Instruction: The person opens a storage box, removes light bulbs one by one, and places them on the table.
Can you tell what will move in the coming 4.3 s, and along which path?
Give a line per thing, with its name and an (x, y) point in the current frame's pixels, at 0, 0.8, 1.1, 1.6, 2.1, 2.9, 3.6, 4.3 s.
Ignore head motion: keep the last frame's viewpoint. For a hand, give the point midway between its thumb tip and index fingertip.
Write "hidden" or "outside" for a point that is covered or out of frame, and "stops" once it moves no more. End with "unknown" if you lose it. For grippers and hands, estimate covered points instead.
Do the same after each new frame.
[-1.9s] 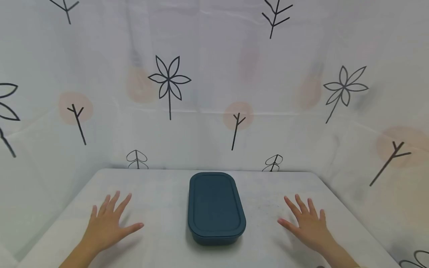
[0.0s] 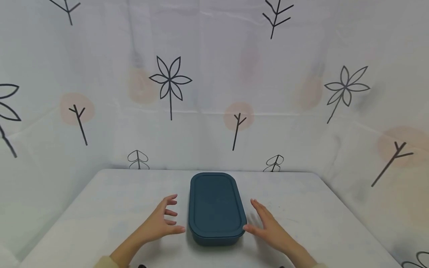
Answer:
dark teal box lid: (217, 203) (217, 203) (217, 204) (216, 203) (215, 200) (193, 189) (166, 190) (140, 194)
left hand: (187, 211) (199, 213) (199, 214) (199, 215) (197, 215) (172, 200) (143, 204) (114, 207)
right hand: (253, 212) (246, 218) (246, 219) (245, 217) (244, 212) (223, 199) (198, 200) (171, 206)

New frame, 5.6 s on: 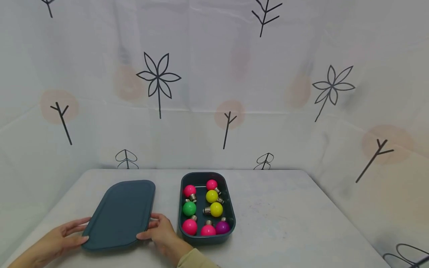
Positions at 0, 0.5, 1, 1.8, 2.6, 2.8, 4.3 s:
right hand: (148, 226) (149, 231) (149, 229) (153, 205) (182, 193) (185, 191) (197, 182)

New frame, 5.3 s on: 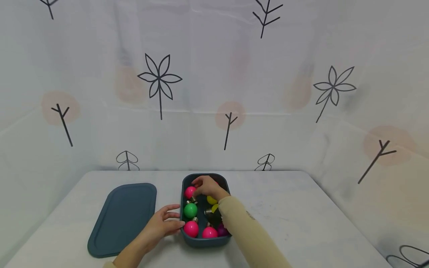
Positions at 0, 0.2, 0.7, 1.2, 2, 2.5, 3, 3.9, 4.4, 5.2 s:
pink light bulb: (191, 194) (191, 194) (191, 193) (192, 187) (198, 188) (207, 191) (219, 189) (240, 186) (247, 191) (248, 194)
right hand: (198, 191) (197, 192) (196, 192) (197, 186) (203, 186) (212, 190) (224, 187) (246, 184) (253, 189) (255, 193)

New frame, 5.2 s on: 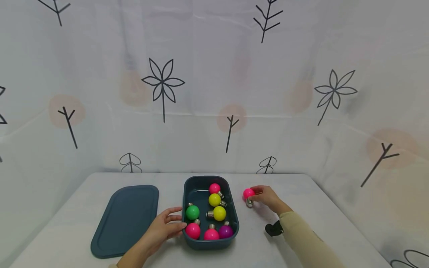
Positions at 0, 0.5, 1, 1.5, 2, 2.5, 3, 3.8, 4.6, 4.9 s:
right hand: (256, 195) (257, 194) (259, 189) (258, 187) (250, 184) (241, 181) (232, 179) (213, 184) (199, 198) (197, 204)

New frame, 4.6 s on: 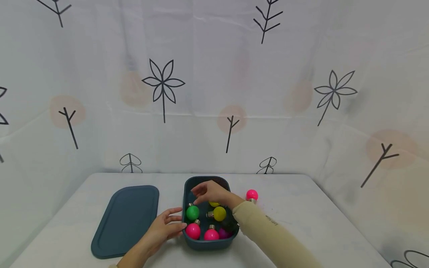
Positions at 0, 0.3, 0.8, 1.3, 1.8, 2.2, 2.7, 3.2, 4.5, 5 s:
green light bulb: (192, 212) (192, 212) (192, 212) (192, 212) (193, 206) (198, 198) (211, 190) (222, 191) (253, 194) (262, 197)
right hand: (199, 198) (198, 204) (198, 211) (198, 213) (199, 207) (204, 198) (218, 191) (228, 190) (260, 194) (269, 198)

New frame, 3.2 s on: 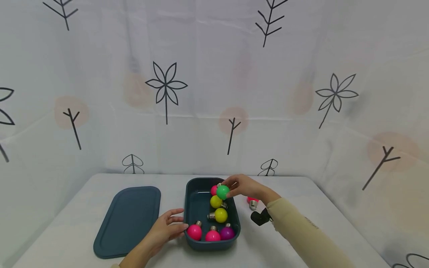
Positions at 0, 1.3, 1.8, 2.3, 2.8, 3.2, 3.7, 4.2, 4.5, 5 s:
green light bulb: (223, 192) (255, 195) (264, 198) (265, 202) stops
right hand: (229, 191) (262, 195) (271, 199) (273, 204) (273, 206) (273, 205) (276, 203) (273, 195) (266, 191) (252, 185)

